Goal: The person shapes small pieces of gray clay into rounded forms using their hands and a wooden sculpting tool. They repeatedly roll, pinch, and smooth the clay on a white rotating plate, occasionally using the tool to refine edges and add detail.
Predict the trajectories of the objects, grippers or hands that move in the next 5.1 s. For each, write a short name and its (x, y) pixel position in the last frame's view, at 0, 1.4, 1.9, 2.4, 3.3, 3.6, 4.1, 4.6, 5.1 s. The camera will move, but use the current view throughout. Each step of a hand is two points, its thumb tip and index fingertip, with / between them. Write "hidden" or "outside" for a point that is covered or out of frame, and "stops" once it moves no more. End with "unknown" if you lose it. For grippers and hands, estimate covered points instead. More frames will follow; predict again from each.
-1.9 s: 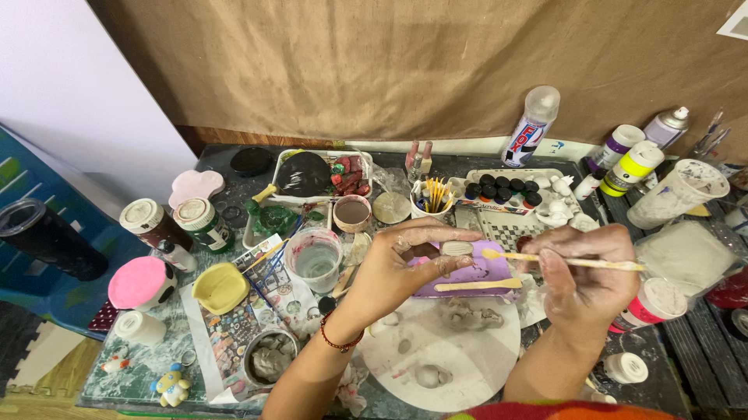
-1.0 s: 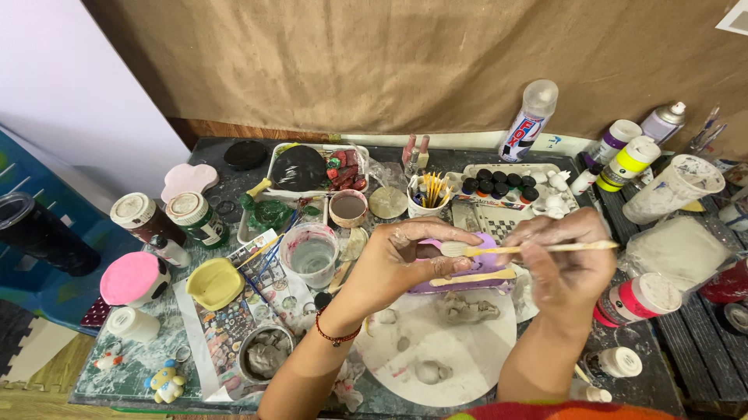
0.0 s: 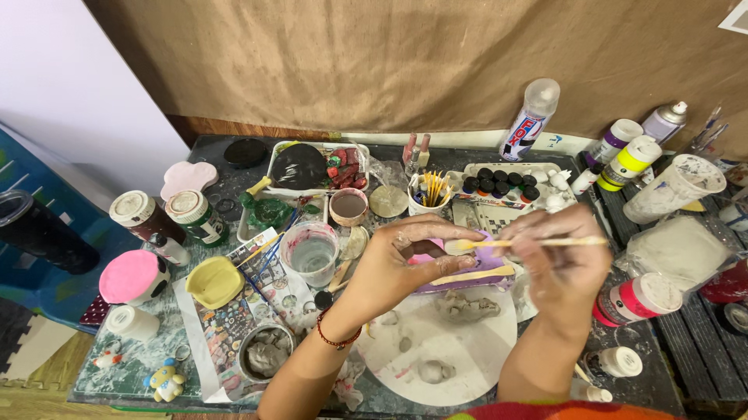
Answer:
small oval gray clay piece: (458, 246) (459, 235) (500, 264) (534, 297) (447, 204) (407, 190) (395, 185) stops
thin wooden sculpting tool: (533, 243) (584, 259) hidden hidden (438, 323) stops
small clear spray bottle: hidden hidden hidden (580, 388) (565, 292) (534, 270) (533, 213) (488, 263) (507, 271)
left hand: (463, 267)/(474, 237) (463, 260)/(468, 223) (499, 279)/(515, 256) (533, 308)/(546, 293) (441, 221)/(449, 189) (398, 205)/(405, 175) (388, 200)/(392, 163) (397, 202)/(400, 170) (394, 199)/(398, 171)
right hand: (524, 240)/(541, 239) (569, 257)/(606, 252) (472, 346)/(471, 315) (619, 388)/(657, 381) (582, 296)/(577, 207) (508, 277)/(546, 208) (544, 206)/(562, 159) (461, 269)/(488, 211) (472, 261)/(498, 231)

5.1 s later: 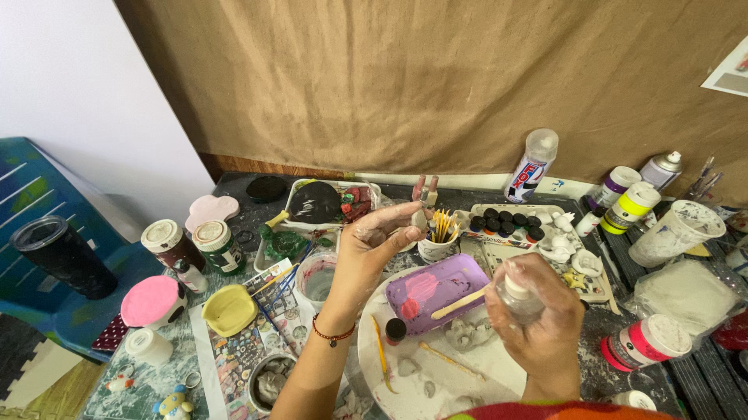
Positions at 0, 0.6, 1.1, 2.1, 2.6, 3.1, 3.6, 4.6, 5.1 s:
small oval gray clay piece: (418, 220) (421, 223) (428, 228) (496, 329) (462, 367) (465, 383) stops
small clear spray bottle: (520, 295) (545, 313) (564, 320) (539, 359) (571, 370) stops
rounded gray clay figure: (463, 405) (463, 405) (463, 405) (471, 397) (474, 393) (478, 401) stops
left hand: (415, 230)/(419, 205) (417, 233)/(419, 208) (425, 241)/(427, 214) (492, 345)/(507, 320) (458, 382)/(465, 356) (459, 408)/(469, 376) (460, 407)/(471, 375) (461, 413)/(466, 380) (462, 393)/(473, 376)
right hand: (487, 290)/(511, 261) (511, 308)/(541, 282) (527, 307)/(573, 291) (520, 360)/(561, 337) (470, 418)/(473, 378) outside/(476, 383) outside/(475, 390) outside/(478, 395) (469, 417)/(479, 391)

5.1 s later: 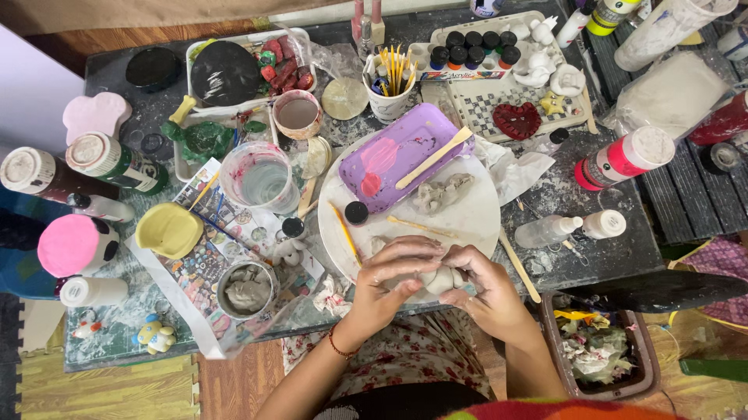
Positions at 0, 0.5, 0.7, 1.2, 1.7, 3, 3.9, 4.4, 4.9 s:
small oval gray clay piece: (427, 278) (429, 280) (429, 283) (428, 273) (420, 271) (421, 258) (421, 269) (423, 272) (418, 266)
rounded gray clay figure: (443, 280) (446, 281) (448, 284) (448, 275) (437, 267) (435, 266) (434, 282) (434, 286) (435, 276)
left hand: (425, 286)/(436, 264) (421, 287)/(438, 270) (426, 303)/(435, 274) (433, 310)/(424, 240) (425, 284)/(426, 241) (428, 290)/(422, 246) (417, 278)/(421, 262) (417, 277)/(418, 257) (424, 287)/(418, 243)
right hand: (438, 297)/(446, 270) (440, 298)/(447, 271) (444, 298)/(446, 275) (438, 293)/(444, 264) (427, 286)/(437, 249) (428, 280)/(439, 246) (433, 295)/(444, 270) (434, 300)/(445, 274) (433, 289)/(447, 255)

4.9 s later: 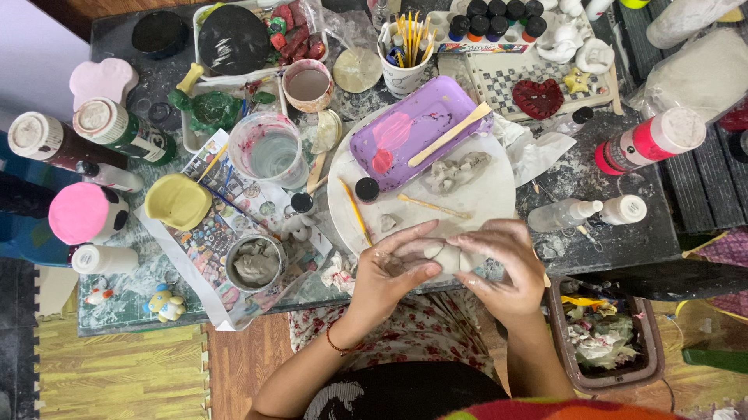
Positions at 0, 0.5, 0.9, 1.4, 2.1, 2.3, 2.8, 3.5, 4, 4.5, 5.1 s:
small oval gray clay piece: (432, 249) (441, 253) (435, 260) (428, 262) (401, 241) (405, 259) (389, 264) (398, 267) stops
thin wooden sculpting tool: (435, 207) (435, 207) (435, 207) (435, 207) (435, 207) (435, 207) (453, 224) (442, 292) (435, 291) (423, 285) (430, 292)
rounded gray clay figure: (451, 259) (456, 254) (451, 263) (446, 268) (439, 252) stops
left hand: (437, 270)/(433, 224) (440, 275)/(438, 247) (438, 286)/(438, 249) (430, 284)/(434, 247) (405, 257)/(406, 231) (405, 276)/(409, 250) (388, 278)/(387, 249) (401, 277)/(394, 252) (402, 281)/(395, 255) stops
right hand: (446, 272)/(464, 238) (451, 260)/(459, 232) (449, 275)/(457, 241) (447, 282)/(448, 245) (432, 272)/(447, 236) (433, 275)/(447, 229) (454, 234)/(460, 221) (428, 288)/(439, 281) (424, 286)/(434, 281) (419, 284)/(427, 277) (421, 290)/(431, 283)

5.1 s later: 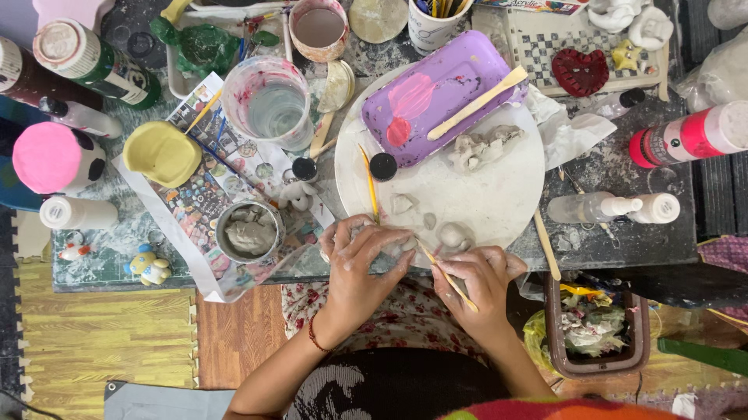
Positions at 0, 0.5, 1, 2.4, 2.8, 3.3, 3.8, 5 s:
small oval gray clay piece: (408, 243) (405, 240) (410, 242) hidden (410, 244) (415, 247) (467, 198) (577, 88)
thin wooden sculpting tool: (446, 275) (442, 265) (449, 260) (508, 224) (497, 209) (494, 206) hidden (519, 262)
tiny gray clay piece: (429, 220) (429, 220) (429, 220) (435, 188) (422, 199) stops
left hand: (410, 255)/(406, 235) (405, 253)/(401, 233) (411, 252)/(413, 227) (418, 214)/(443, 180) (426, 264)/(411, 225) (414, 260)/(415, 237) (461, 216)/(459, 161) (532, 94)/(586, 19)
right hand: (432, 269)/(444, 263) (432, 260)/(443, 257) (435, 253)/(452, 251) (501, 228)/(504, 211) (502, 221)/(509, 203) (482, 232)/(495, 216) (464, 228)/(494, 191) (537, 122)/(631, 29)

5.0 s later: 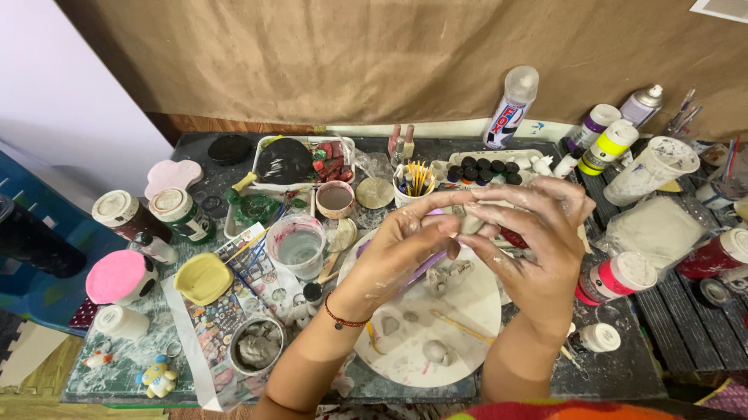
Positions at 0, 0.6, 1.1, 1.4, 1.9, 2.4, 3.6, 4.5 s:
small oval gray clay piece: (470, 223) (461, 239) (463, 222) (468, 227) (472, 232) (476, 250) (460, 236) (457, 233)
left hand: (451, 225)/(475, 198) (454, 230)/(474, 196) (448, 230)/(446, 175) (453, 234)/(442, 163) (453, 230)/(449, 161) (467, 252)/(479, 185) (448, 249)/(464, 177) (443, 231)/(459, 178)
right hand: (455, 237)/(477, 201) (453, 253)/(465, 216) (457, 244)/(499, 204) (462, 236)/(491, 213) (453, 245)/(473, 211) (458, 270)/(472, 230) (447, 262)/(476, 231) (455, 255)/(467, 229)

